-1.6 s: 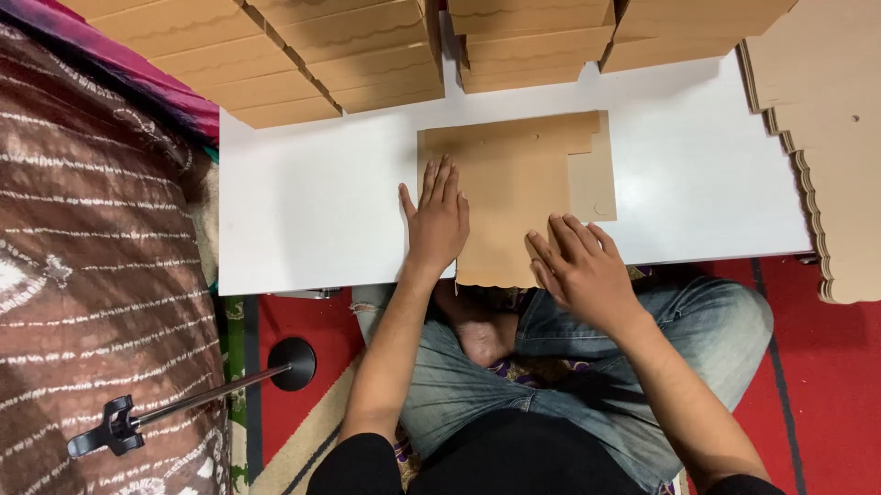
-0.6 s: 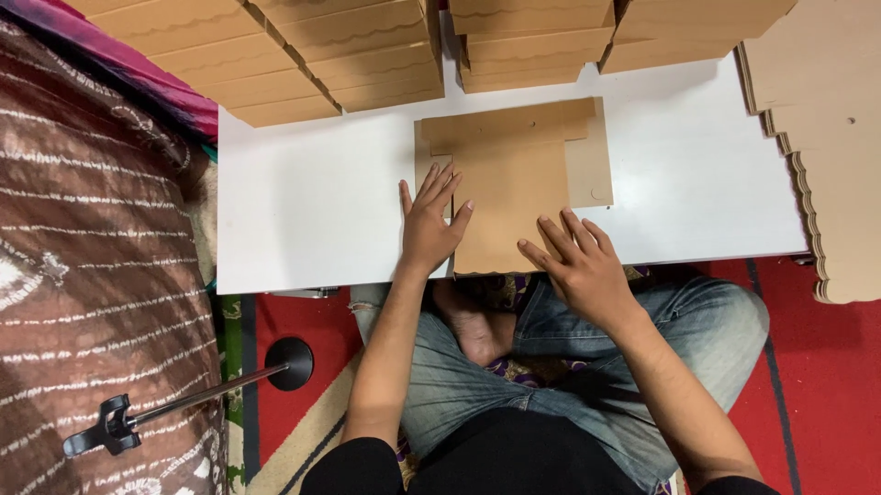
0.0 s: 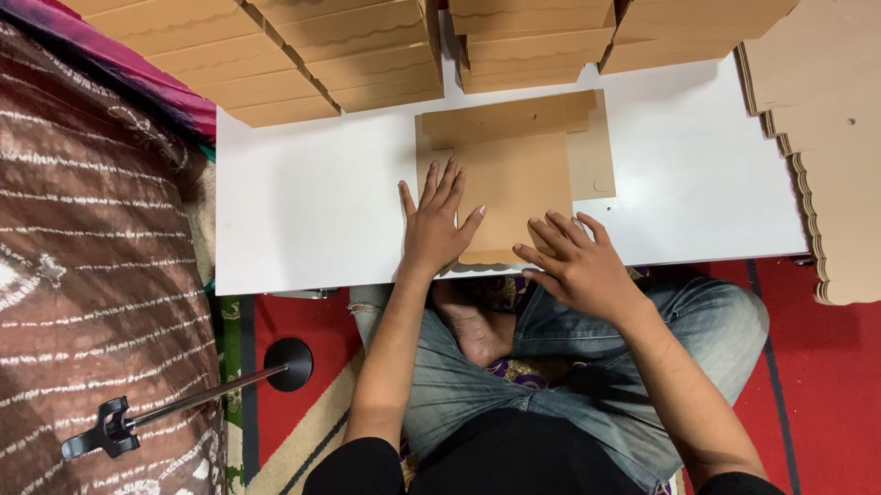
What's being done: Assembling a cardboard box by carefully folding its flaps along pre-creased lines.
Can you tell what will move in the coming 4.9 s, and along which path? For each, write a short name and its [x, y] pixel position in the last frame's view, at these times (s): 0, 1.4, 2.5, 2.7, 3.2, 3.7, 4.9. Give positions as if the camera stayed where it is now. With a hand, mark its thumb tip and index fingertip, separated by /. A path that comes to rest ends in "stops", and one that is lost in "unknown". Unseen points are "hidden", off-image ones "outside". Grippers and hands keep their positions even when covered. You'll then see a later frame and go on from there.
left hand: [484, 208]/[465, 173] [484, 206]/[465, 173] [484, 205]/[464, 172] [484, 204]/[465, 171] [472, 213]/[456, 190] [481, 250]/[456, 227] [488, 175]/[465, 143]
right hand: [525, 271]/[516, 250] [581, 260]/[561, 249] [553, 236]/[550, 212] [526, 207]/[528, 171] [502, 169]/[497, 141] [505, 167]/[502, 147] [508, 164]/[505, 150]

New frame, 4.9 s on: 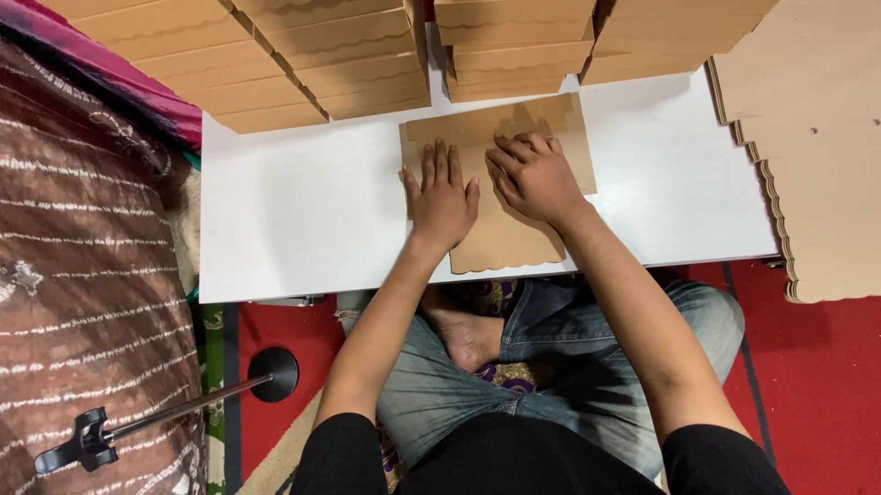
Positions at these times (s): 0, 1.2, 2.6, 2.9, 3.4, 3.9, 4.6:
flat brown cardboard box blank: [498, 180] [499, 179] [499, 180] [498, 180] [499, 180] [499, 180] [482, 197]
left hand: [476, 181]/[453, 150] [461, 259]/[453, 229] [477, 170]/[452, 149] [474, 166]/[451, 138] [473, 168]/[451, 135] [472, 169]/[451, 137] [479, 162]/[482, 132]
right hand: [495, 170]/[492, 157] [498, 170]/[492, 155] [497, 170]/[493, 156] [497, 170]/[493, 157] [512, 158]/[509, 145] [510, 151]/[516, 126] [487, 176]/[493, 133]

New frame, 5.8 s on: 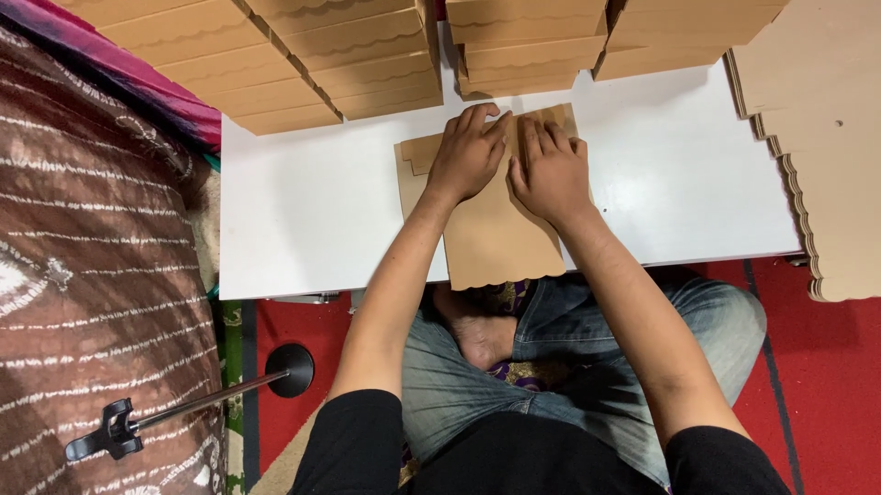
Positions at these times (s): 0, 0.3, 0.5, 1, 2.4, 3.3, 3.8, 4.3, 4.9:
right hand: [511, 159]/[525, 117] [517, 159]/[525, 132] [518, 166]/[524, 139] [519, 204]/[528, 172] [545, 305]/[544, 271] [536, 227]/[528, 198] [532, 175]/[521, 150] [527, 161]/[517, 131] [541, 199]/[528, 166]

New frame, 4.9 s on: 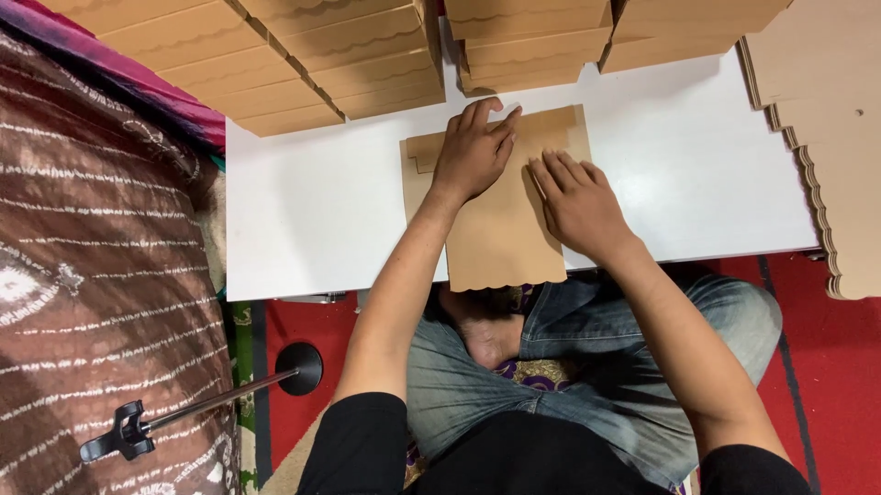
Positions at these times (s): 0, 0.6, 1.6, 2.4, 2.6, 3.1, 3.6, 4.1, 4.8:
flat brown cardboard box blank: [498, 194] [499, 195] [498, 195] [499, 196] [499, 194] [501, 197] [499, 196] [512, 201] [567, 196]
left hand: [511, 137]/[520, 116] [512, 137]/[519, 116] [511, 139]/[520, 118] [511, 139]/[520, 117] [511, 139]/[520, 117] [490, 135]/[496, 125] [455, 162]/[452, 141] [464, 176]/[454, 150] [517, 162]/[506, 131]
right hand: [547, 195]/[533, 162] [553, 267]/[537, 230] [549, 238]/[534, 199] [533, 150]/[530, 133] [534, 150]/[532, 132] [534, 150]/[530, 133] [530, 149]/[530, 134] [541, 159]/[540, 140] [533, 145]/[509, 120]

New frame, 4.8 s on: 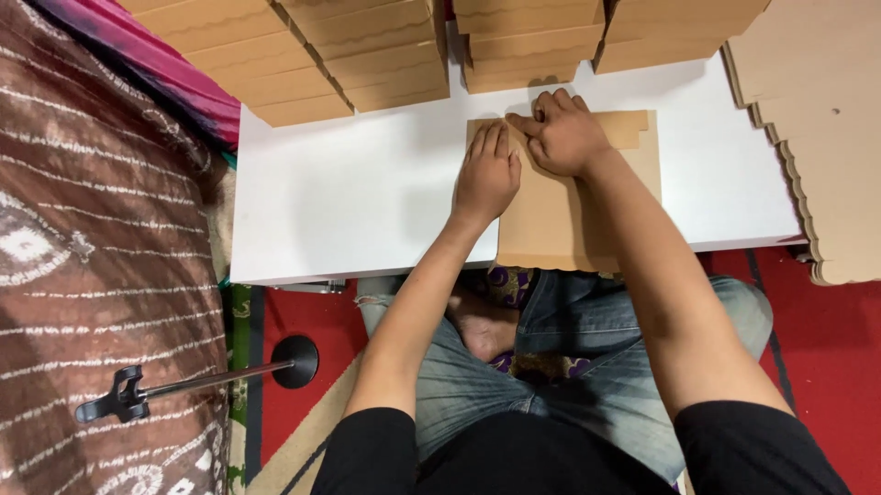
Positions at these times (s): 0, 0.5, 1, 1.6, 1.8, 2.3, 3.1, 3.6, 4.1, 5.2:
left hand: [514, 153]/[504, 124] [506, 158]/[502, 145] [506, 203]/[503, 187] [509, 236]/[506, 223] [510, 243]/[508, 228] [511, 192]/[506, 174] [517, 152]/[505, 122] [514, 196]/[504, 175] [511, 241]/[504, 222] [527, 185]/[506, 163]
right hand: [529, 138]/[508, 115] [521, 143]/[499, 123] [521, 142]/[503, 126] [522, 141]/[505, 127] [520, 145]/[503, 131] [521, 151]/[507, 135] [522, 145]/[514, 125] stops

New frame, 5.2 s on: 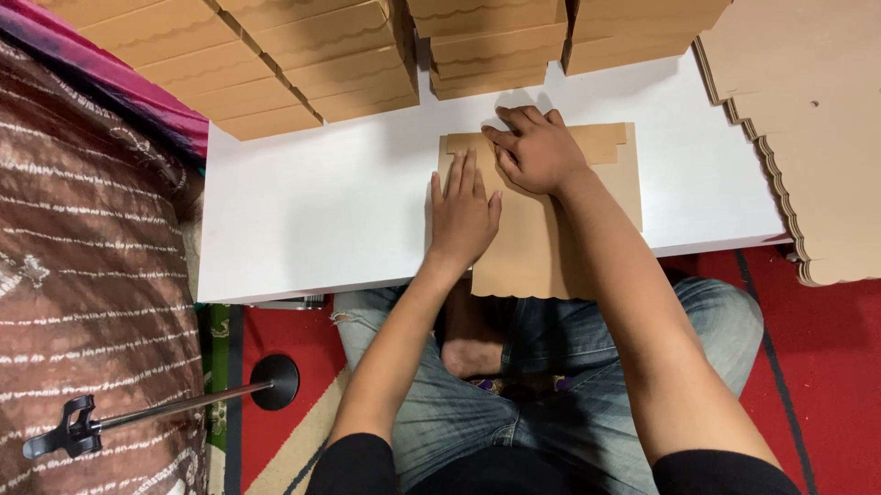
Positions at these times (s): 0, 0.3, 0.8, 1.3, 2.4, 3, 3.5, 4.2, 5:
left hand: [499, 194]/[478, 172] [496, 166]/[482, 135] [492, 179]/[477, 151] [480, 233]/[477, 211] [476, 202]/[477, 186] [483, 158]/[482, 140] [490, 162]/[484, 161] [494, 216]/[484, 209] [487, 269]/[482, 263]

